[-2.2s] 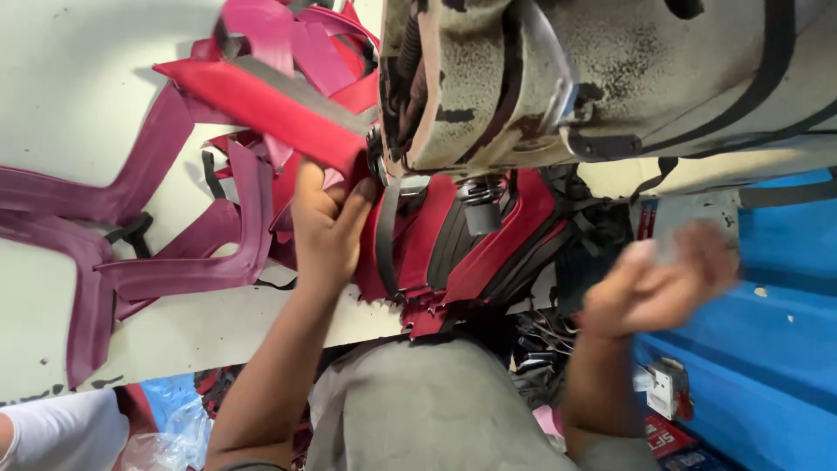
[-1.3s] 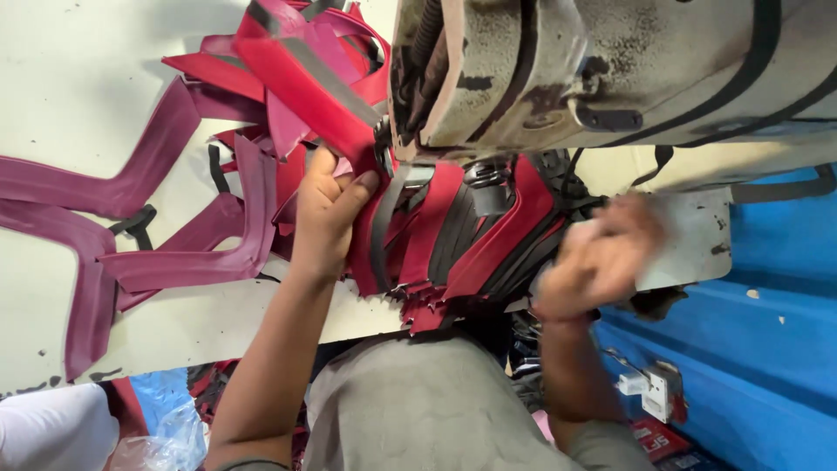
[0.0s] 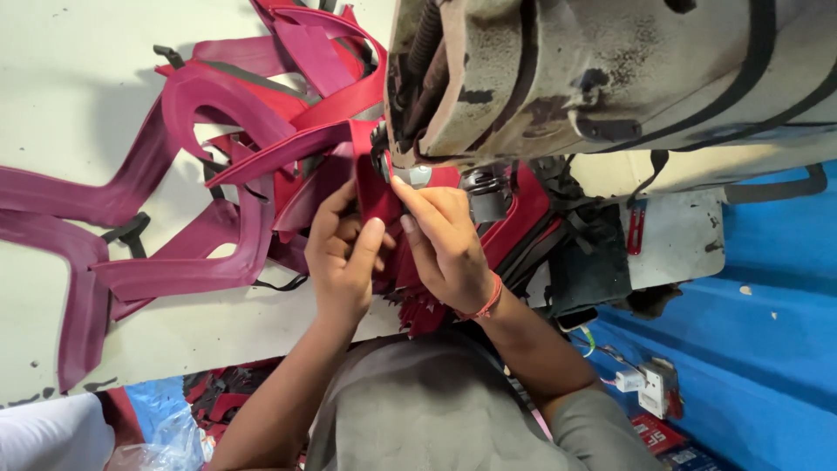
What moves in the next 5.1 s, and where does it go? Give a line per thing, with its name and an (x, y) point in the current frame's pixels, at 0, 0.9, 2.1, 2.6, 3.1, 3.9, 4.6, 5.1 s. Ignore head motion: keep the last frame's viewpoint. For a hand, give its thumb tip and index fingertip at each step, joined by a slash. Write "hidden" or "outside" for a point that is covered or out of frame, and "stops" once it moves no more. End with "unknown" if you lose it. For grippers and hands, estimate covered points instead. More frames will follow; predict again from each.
red V-shaped strap with grey trim: (362, 137) (335, 134) (241, 202) stops
red V-shaped strap with grey trim: (530, 209) (512, 208) (399, 252) (393, 255) (384, 236) (368, 172) (361, 160) (362, 169)
left hand: (375, 225)/(355, 184) (320, 216)/(316, 193) (389, 231)/(361, 181) (372, 201)/(341, 148) (377, 255)/(357, 189) (375, 200)/(368, 159) (362, 180)/(353, 165) (369, 192)/(369, 169)
right hand: (409, 220)/(400, 181) (501, 185)/(520, 164) (416, 240)/(416, 201) (405, 229)/(400, 182) (406, 225)/(400, 182) (421, 219)/(410, 176) (716, 194)/(753, 181) (688, 201)/(732, 186)

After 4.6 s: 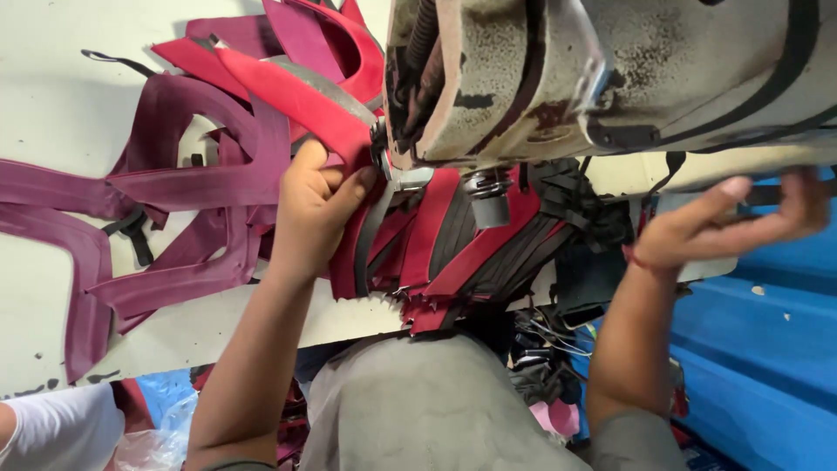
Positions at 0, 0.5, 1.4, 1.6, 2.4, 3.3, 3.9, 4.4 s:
red V-shaped strap with grey trim: (361, 152) (362, 161) (363, 157) (364, 135) (370, 82) (324, 39) stops
red V-shaped strap with grey trim: (521, 209) (521, 209) (521, 209) (521, 209) (520, 202) (400, 254) (397, 252) (379, 210)
left hand: (363, 173)/(354, 156) (370, 185)/(371, 161) (380, 222)/(363, 193) (397, 276)/(367, 234) (370, 192)/(361, 147) (382, 196)/(363, 146) (386, 268)/(360, 207) (366, 208)/(357, 141)
right hand: (732, 191)/(773, 178) (703, 197)/(750, 182) (404, 221)/(401, 177) (409, 215)/(402, 175) (499, 185)/(520, 170) (411, 221)/(403, 175) (407, 216)/(400, 173) (404, 220)/(400, 175)

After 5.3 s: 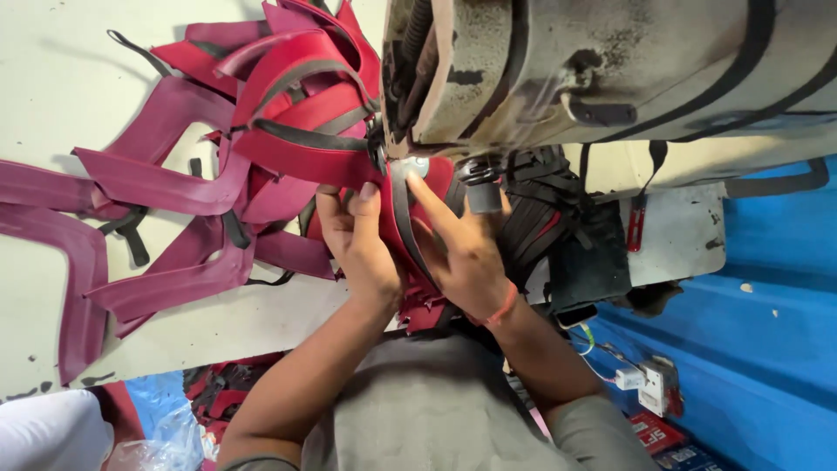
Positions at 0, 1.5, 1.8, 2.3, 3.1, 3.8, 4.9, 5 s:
red V-shaped strap with grey trim: (366, 170) (359, 166) (362, 158) (357, 120) (336, 68) stops
red V-shaped strap with grey trim: hidden hidden hidden (438, 178) (434, 216) (403, 259) (380, 234) (377, 224)
left hand: (369, 191)/(352, 166) (369, 182)/(352, 155) (375, 220)/(359, 202) (382, 244)/(360, 202) (432, 248)/(414, 222) (385, 230)/(362, 181) (368, 241)/(354, 175) (364, 226)/(354, 160)
right hand: (422, 230)/(419, 179) (395, 226)/(396, 175) (401, 221)/(397, 179) (425, 235)/(426, 198) (452, 256)/(453, 234) (418, 244)/(413, 208) (404, 221)/(397, 178) (404, 221)/(396, 178)

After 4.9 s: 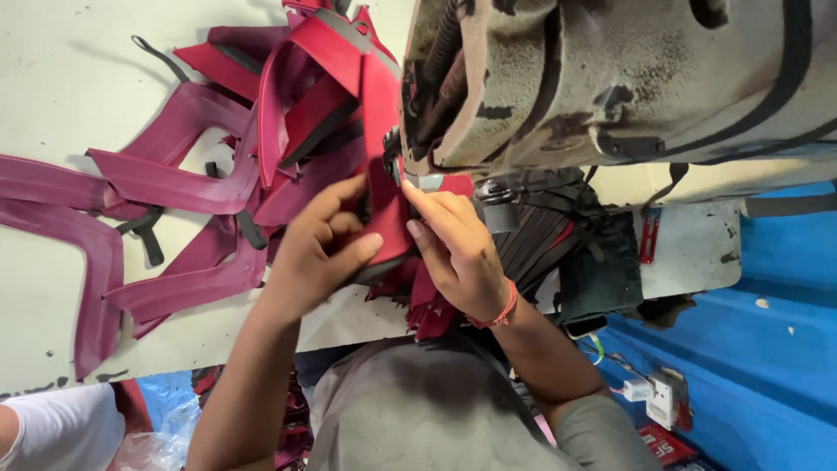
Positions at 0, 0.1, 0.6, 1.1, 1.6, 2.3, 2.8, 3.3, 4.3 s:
red V-shaped strap with grey trim: (390, 238) (386, 228) (375, 178) (377, 176) (369, 158) (373, 175) (371, 161) (370, 133) (362, 85)
red V-shaped strap with grey trim: hidden hidden hidden hidden (451, 193) (451, 193) (451, 193) (451, 193) (461, 230)
left hand: (377, 244)/(364, 178) (373, 229)/(365, 163) (366, 183)/(360, 129) (388, 194)/(360, 168) (371, 192)/(373, 151) (385, 198)/(366, 169) (381, 234)/(360, 194) (383, 242)/(361, 194) (441, 284)/(441, 260)
right hand: (413, 226)/(407, 182) (413, 225)/(407, 183) (425, 219)/(411, 186) (475, 222)/(470, 195) (680, 210)/(726, 195) (415, 252)/(420, 205) (409, 233)/(403, 184) (432, 239)/(432, 204) (475, 241)/(492, 223)

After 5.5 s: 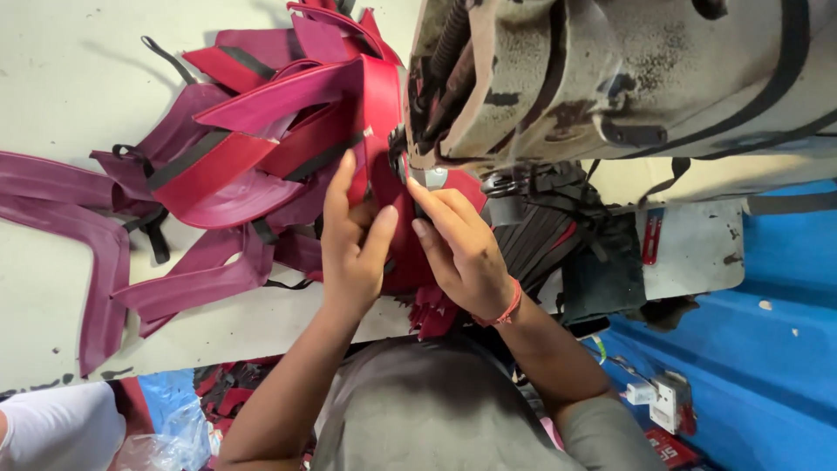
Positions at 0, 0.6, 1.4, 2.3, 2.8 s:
red V-shaped strap with grey trim: (405, 255) (396, 227) (381, 175) (375, 158) (375, 164)
left hand: (390, 219)/(356, 163) (390, 232)/(376, 166) (385, 193)/(382, 162) (383, 188)/(380, 158) (381, 186)/(373, 150)
right hand: (417, 225)/(412, 180) (419, 227)/(415, 181) (432, 223)/(423, 182) (686, 210)/(737, 197) (512, 256)/(526, 223)

